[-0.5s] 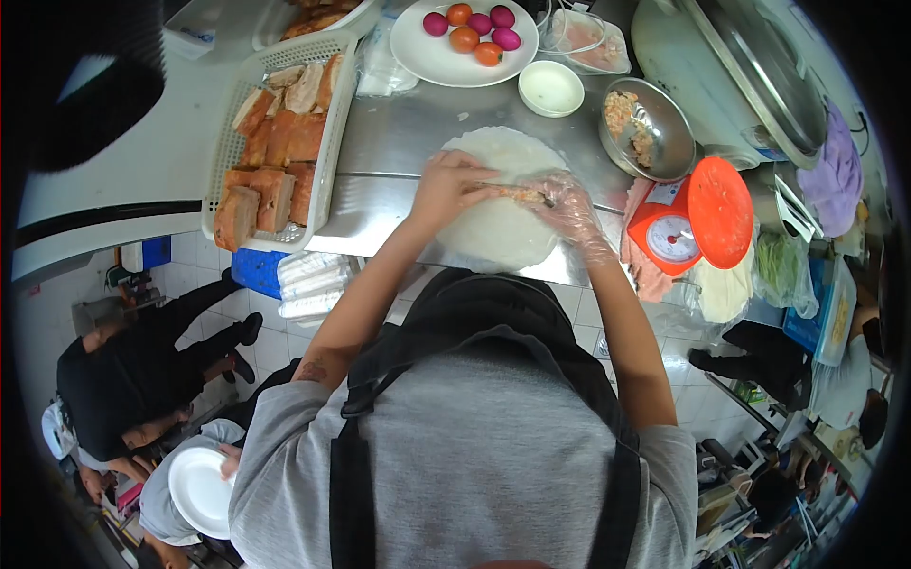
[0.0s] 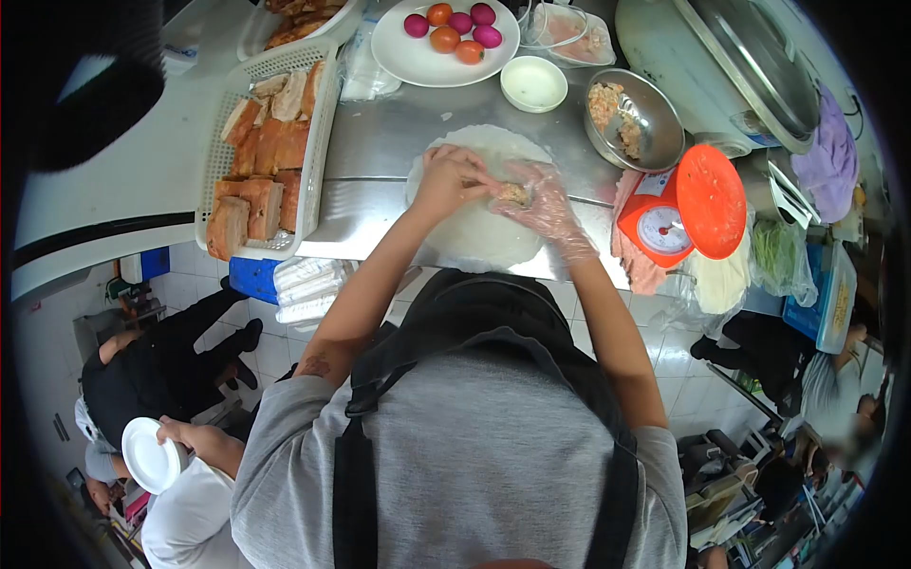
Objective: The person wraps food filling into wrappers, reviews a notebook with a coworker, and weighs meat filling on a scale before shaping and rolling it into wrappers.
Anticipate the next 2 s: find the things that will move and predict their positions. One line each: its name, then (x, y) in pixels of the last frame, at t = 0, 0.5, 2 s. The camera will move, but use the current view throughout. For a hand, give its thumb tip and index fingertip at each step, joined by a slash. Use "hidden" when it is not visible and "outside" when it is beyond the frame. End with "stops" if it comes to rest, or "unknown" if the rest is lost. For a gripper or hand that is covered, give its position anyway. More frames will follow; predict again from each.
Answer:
left hand: (491, 194)/(493, 184) (500, 199)/(503, 181) (512, 199)/(514, 182)
right hand: (503, 196)/(515, 179) (523, 202)/(523, 179) (540, 204)/(539, 182)

